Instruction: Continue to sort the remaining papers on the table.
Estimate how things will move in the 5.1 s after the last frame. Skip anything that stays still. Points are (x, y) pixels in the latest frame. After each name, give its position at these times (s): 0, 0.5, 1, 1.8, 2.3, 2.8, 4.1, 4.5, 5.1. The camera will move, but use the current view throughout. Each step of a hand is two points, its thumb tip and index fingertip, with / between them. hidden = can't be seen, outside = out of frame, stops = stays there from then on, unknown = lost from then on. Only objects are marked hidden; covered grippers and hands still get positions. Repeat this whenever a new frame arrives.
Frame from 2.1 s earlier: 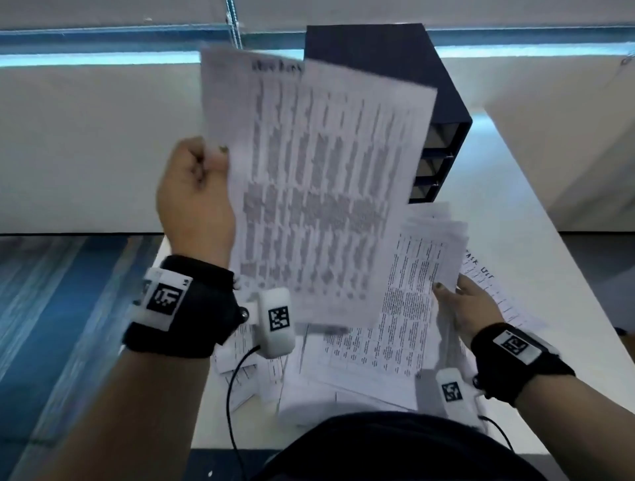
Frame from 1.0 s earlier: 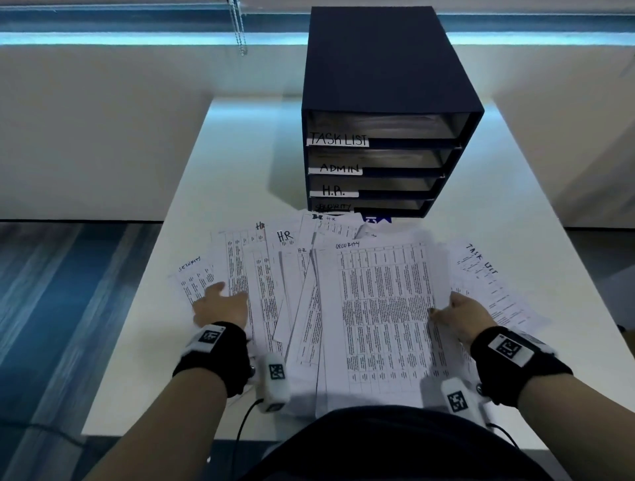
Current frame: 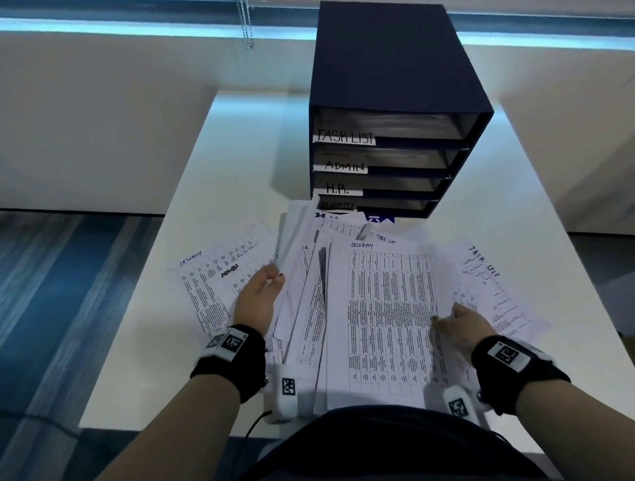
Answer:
stack of Security papers: (389, 325) (389, 326) (389, 326) (390, 328) (389, 326) (389, 326) (361, 288) (323, 246) (371, 252)
printed sheet headed Security: (210, 293) (210, 293) (210, 293) (210, 293) (201, 285) (195, 265) (380, 309) (346, 265) (410, 278)
printed sheet with large HR heading: (293, 258) (273, 273) (280, 270) (328, 270) (274, 269) stops
printed sheet with small HR heading: (288, 253) (243, 263) (263, 270) (328, 276) (235, 266) stops
left hand: (280, 275)/(286, 279) (227, 275)/(229, 278) (236, 256)/(243, 258) (289, 279)/(302, 267) (222, 296)/(199, 293) (190, 272)/(194, 278) (305, 262)/(285, 241) (270, 253)/(253, 233) (289, 276)/(276, 267)
right hand: (431, 318)/(447, 325) (431, 318)/(447, 326) (433, 318)/(449, 326) (430, 318)/(442, 328) (430, 321)/(444, 327) (431, 321)/(448, 326) (426, 265)/(409, 263) (427, 312)/(405, 290) (457, 263)/(473, 238)

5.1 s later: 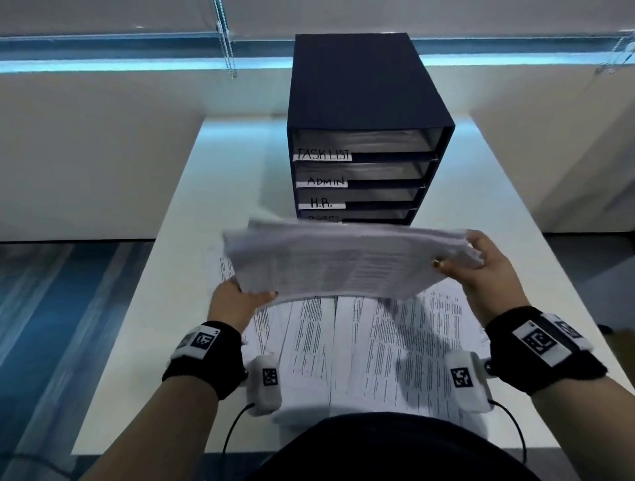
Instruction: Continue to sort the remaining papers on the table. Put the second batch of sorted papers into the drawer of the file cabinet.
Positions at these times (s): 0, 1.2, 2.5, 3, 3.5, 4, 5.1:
stack of Security papers: (352, 260) (361, 284) (354, 244) (354, 219) hidden hidden hidden
printed sheet headed Security: (349, 266) (355, 288) (353, 238) (356, 212) hidden hidden hidden
papers headed Task List and red IT: hidden hidden (365, 262) (365, 262) (365, 262) (365, 262) (337, 293)
papers with small red HR heading: (412, 352) (412, 352) (412, 352) (412, 352) (412, 352) (412, 352) (433, 278)
left hand: (276, 288)/(264, 280) (292, 255)/(294, 243) (308, 251)/(311, 253) (311, 216)/(321, 210) (327, 227)/(327, 223) (339, 246)/(349, 237) (327, 299)/(317, 288)
right hand: (431, 264)/(442, 240) (405, 249)/(401, 250) (395, 254)/(397, 261) (396, 224)/(394, 220) (377, 221)/(376, 208) (397, 229)/(392, 219) (431, 305)/(464, 287)

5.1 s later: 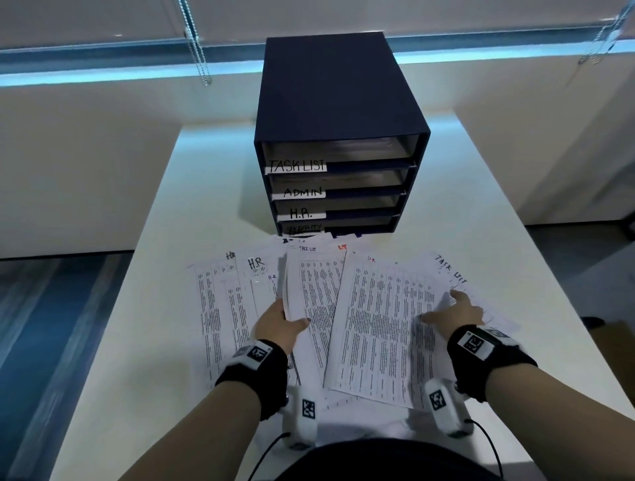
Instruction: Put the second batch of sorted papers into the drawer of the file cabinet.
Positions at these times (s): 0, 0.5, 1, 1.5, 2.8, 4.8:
papers headed Task List and red IT: (319, 307) (312, 319) (316, 295) (268, 282) (375, 343) (371, 339)
papers with small red HR heading: (385, 332) (373, 342) (366, 356) (393, 354) hidden hidden
left hand: (309, 316)/(298, 303) (302, 320)/(301, 312) (298, 315)/(296, 301) (201, 280)/(206, 270) (295, 316)/(294, 306) (290, 321)/(279, 304)
right hand: (417, 315)/(451, 294) (396, 301)/(426, 272) (409, 315)/(408, 299) (438, 305)/(436, 294) (425, 327)/(431, 327) (411, 330)/(419, 322)

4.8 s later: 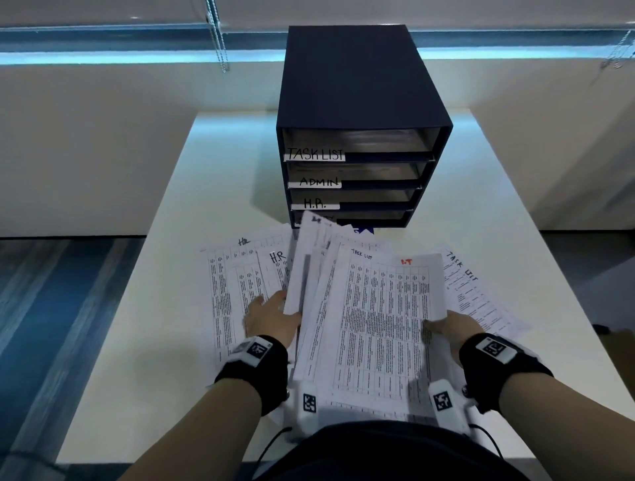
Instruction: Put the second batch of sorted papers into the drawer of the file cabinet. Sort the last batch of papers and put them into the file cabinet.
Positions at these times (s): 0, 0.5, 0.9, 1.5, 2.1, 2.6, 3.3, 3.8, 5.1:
papers headed Task List and red IT: (379, 332) (384, 337) (379, 337) (371, 327) (355, 325) (352, 322) (296, 287) (352, 329) (364, 209)
printed sheet headed Task List: (476, 296) (476, 296) (476, 296) (476, 296) (476, 296) (462, 265) (410, 243) (363, 304) (364, 175)
printed sheet with large HR heading: (260, 283) (327, 285) (307, 280) (265, 293) stops
left hand: (302, 309)/(291, 292) (321, 308)/(293, 255) (303, 312)/(308, 297) (296, 294)/(290, 284) (313, 308)/(302, 292) (304, 307)/(293, 291) (270, 287)/(262, 272) (311, 293)/(305, 294) (306, 221)/(314, 217)
right hand: (420, 325)/(428, 318) (423, 326)/(430, 320) (422, 322)/(432, 319) (412, 314)/(418, 311) (501, 327)/(509, 334) (481, 288)/(486, 294) (462, 201)/(465, 203) (395, 284)/(422, 264) (413, 174)/(411, 184)

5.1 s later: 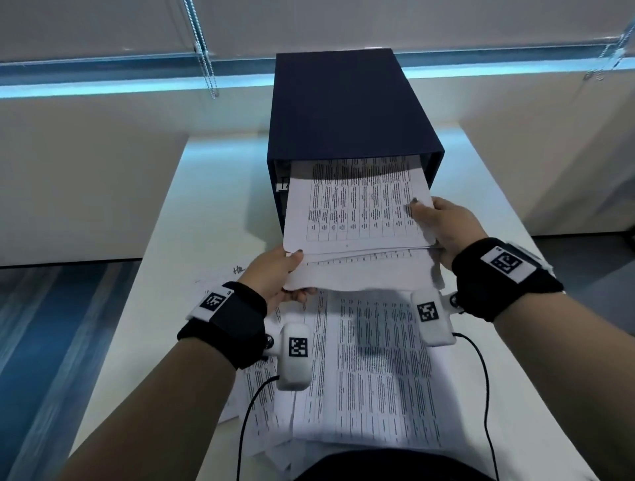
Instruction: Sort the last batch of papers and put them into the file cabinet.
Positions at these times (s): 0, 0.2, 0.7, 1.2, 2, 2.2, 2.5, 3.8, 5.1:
papers headed Task List and red IT: (359, 238) (354, 222) (355, 178) hidden hidden hidden hidden hidden hidden
printed sheet headed Task List: (357, 203) (351, 195) (355, 176) hidden hidden hidden hidden hidden hidden
papers with small red HR heading: (382, 367) (382, 367) (382, 367) (382, 367) (382, 367) (382, 367) (399, 379) (388, 368) (385, 357)
left hand: (301, 253)/(308, 247) (296, 230)/(303, 230) (306, 174)/(298, 175) (311, 178)/(307, 170) (307, 315)/(316, 306) (323, 337)/(320, 319) (345, 353)/(348, 341) (342, 364)/(348, 343) (304, 318)/(302, 310)
right hand: (407, 201)/(405, 210) (401, 223)/(399, 226) (402, 181)/(406, 173) (388, 172)/(391, 164) (428, 308)/(433, 302) (431, 334)/(440, 328) (442, 346)/(457, 340) (423, 334)/(437, 342) (430, 330)/(433, 335)

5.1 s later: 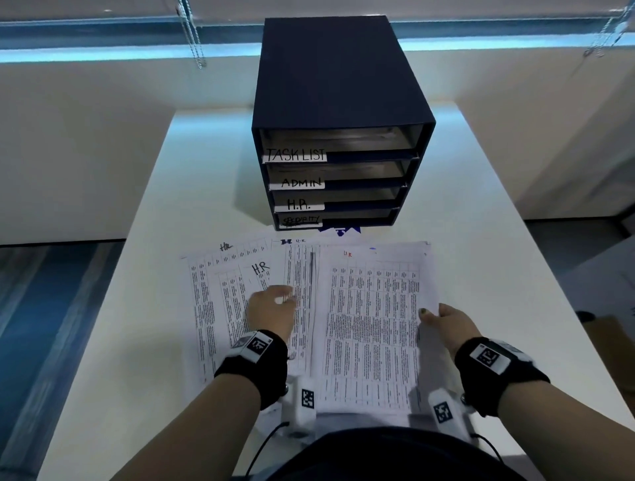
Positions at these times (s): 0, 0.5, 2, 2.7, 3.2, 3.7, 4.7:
papers with small red HR heading: (372, 332) (377, 333) (368, 333) (363, 338) (359, 346) stops
printed sheet with large HR heading: (243, 307) (243, 307) (284, 224) (355, 328) (358, 340) stops
HR sheet with red scribble: hidden hidden (243, 326) (243, 326) (243, 326) (240, 327) (170, 291)
left hand: (292, 294)/(291, 286) (279, 303)/(281, 290) (236, 223)/(243, 224) (300, 303)/(288, 285) (241, 315)/(232, 295) (226, 305)/(211, 308) (161, 266)/(161, 259)
right hand: (418, 307)/(421, 312) (426, 314)/(423, 308) (416, 323)/(416, 317) (411, 316)/(401, 311) (405, 325)/(407, 318) (406, 325)/(409, 320) (412, 324)/(407, 325)

